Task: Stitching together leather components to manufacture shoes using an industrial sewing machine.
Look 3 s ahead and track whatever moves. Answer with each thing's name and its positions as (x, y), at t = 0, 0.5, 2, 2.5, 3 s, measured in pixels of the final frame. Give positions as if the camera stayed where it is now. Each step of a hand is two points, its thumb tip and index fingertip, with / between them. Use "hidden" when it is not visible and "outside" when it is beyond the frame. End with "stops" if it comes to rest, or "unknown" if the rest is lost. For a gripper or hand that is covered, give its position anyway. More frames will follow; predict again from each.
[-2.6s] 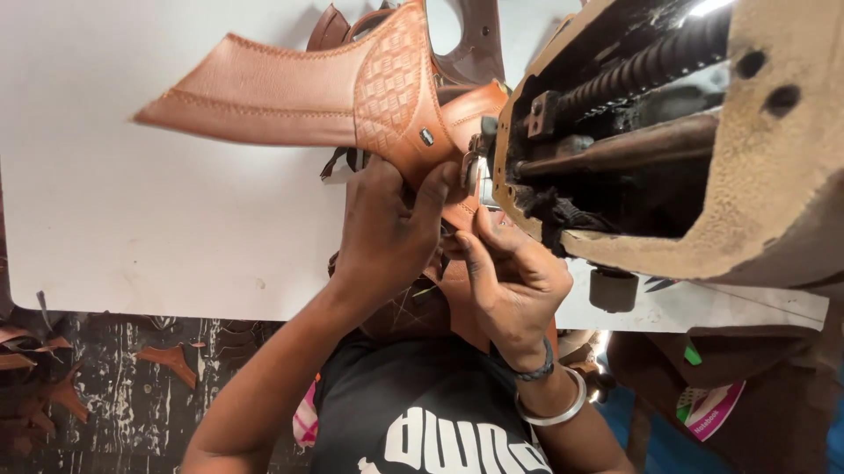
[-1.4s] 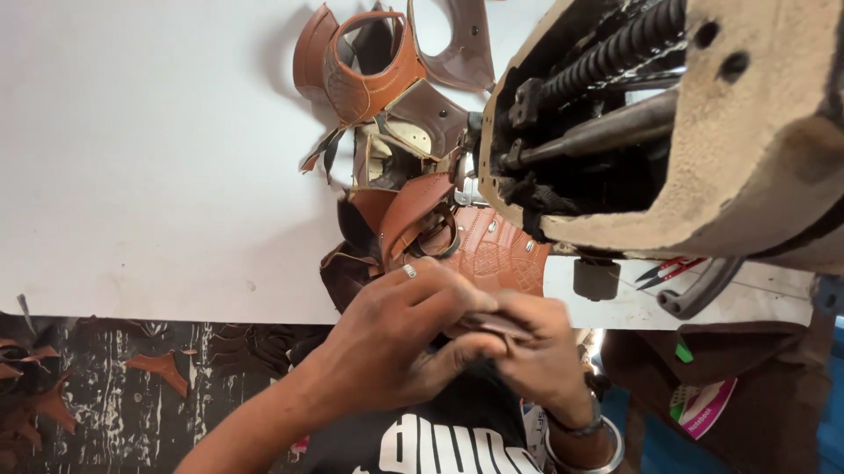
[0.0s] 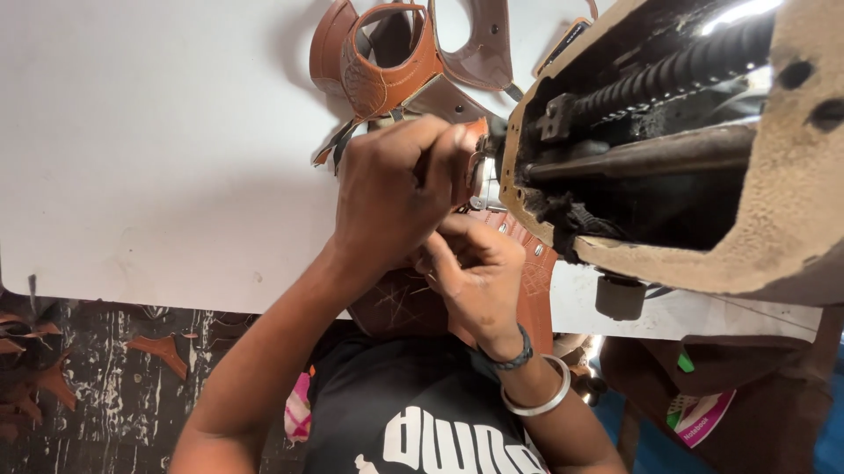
tan leather sandal upper: (462, 161) (442, 143) (472, 171) (474, 218) (474, 218)
left hand: (463, 129)/(444, 164) (466, 139)/(471, 124) (467, 218)/(455, 157) unknown
right hand: (426, 236)/(423, 231) (734, 310)/(779, 304) (799, 391)/(821, 377) (822, 428)/outside (824, 426)/outside

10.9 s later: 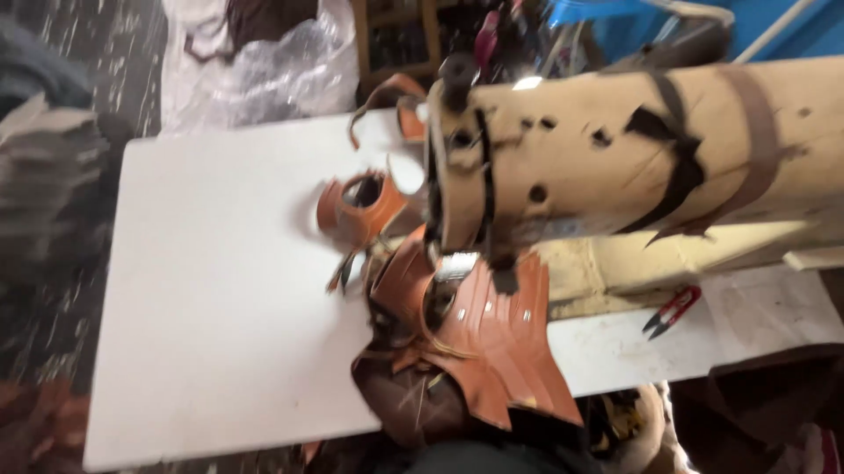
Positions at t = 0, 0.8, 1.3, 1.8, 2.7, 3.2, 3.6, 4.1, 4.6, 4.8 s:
tan leather sandal upper: hidden hidden hidden hidden hidden hidden (418, 305) (425, 308) (383, 347) (425, 361)
small yellow rubber-like piece: hidden hidden hidden hidden hidden (704, 299) (673, 299) stops
left hand: (139, 314)/(119, 302) (278, 312)/(261, 300) (432, 275)/(410, 259) (452, 236)/(429, 217) (246, 272)/(233, 244) unknown

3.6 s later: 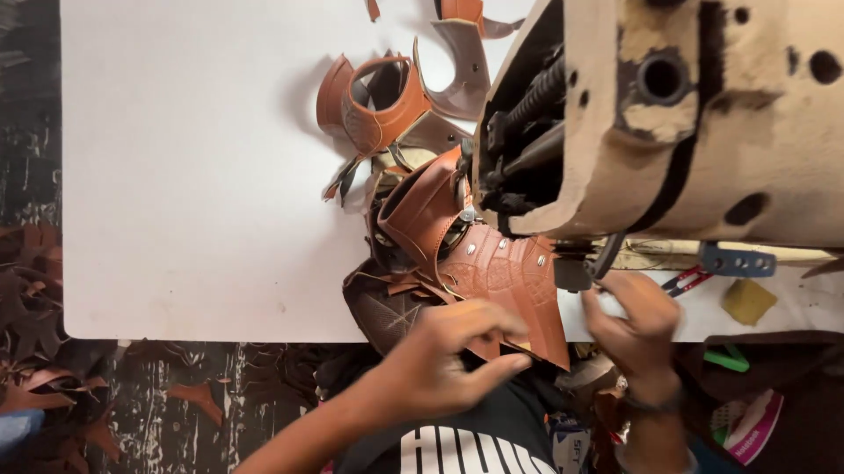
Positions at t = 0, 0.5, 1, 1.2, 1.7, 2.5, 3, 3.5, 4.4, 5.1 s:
tan leather sandal upper: (481, 279) (474, 272) (466, 366) (515, 386) (346, 152) (348, 93) (317, 179) (393, 224) (413, 232) (419, 167)
left hand: (516, 368)/(515, 334) (453, 303)/(452, 262) (414, 279)/(418, 241) (428, 291)/(426, 250) (421, 224)/(415, 204) (431, 164)/(422, 161) (406, 183)/(410, 178) (472, 338)/(469, 316) (423, 203)/(423, 213) (424, 144)/(421, 161)
right hand: (586, 280)/(599, 279) (495, 246)/(504, 227) (657, 361)/(653, 339) (574, 329)/(566, 328) (446, 271)/(453, 248) (452, 228)/(453, 210) (404, 303)/(400, 287) (453, 350)/(436, 327) (407, 282)/(412, 284) (438, 239)/(435, 234)

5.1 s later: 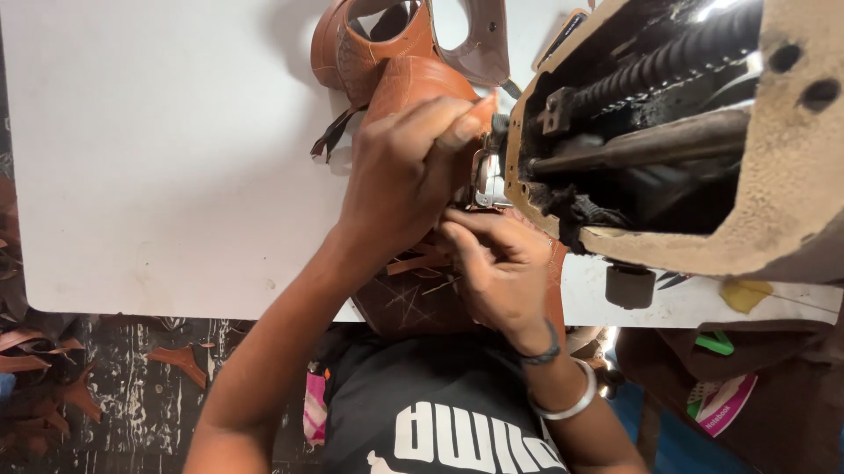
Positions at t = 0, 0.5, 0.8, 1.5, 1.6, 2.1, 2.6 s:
tan leather sandal upper: (411, 83) (375, 100) (392, 106) hidden hidden hidden hidden
tan leather sandal upper: (464, 151) (441, 186) stops
tan leather sandal upper: hidden (503, 266) (579, 332) (388, 115) (384, 104) (392, 51) (343, 202)
left hand: (466, 121)/(455, 139) (346, 126)/(263, 83) (291, 180)/(261, 123) (453, 199)/(445, 182) (454, 192)/(445, 174) (463, 142)/(445, 131) (422, 195)/(446, 202)
right hand: (459, 226)/(456, 220) (565, 235)/(577, 234) (694, 302)/(704, 292) (481, 253)/(491, 233) (479, 249)/(490, 230) (486, 226)/(491, 202) (412, 310)/(413, 269)

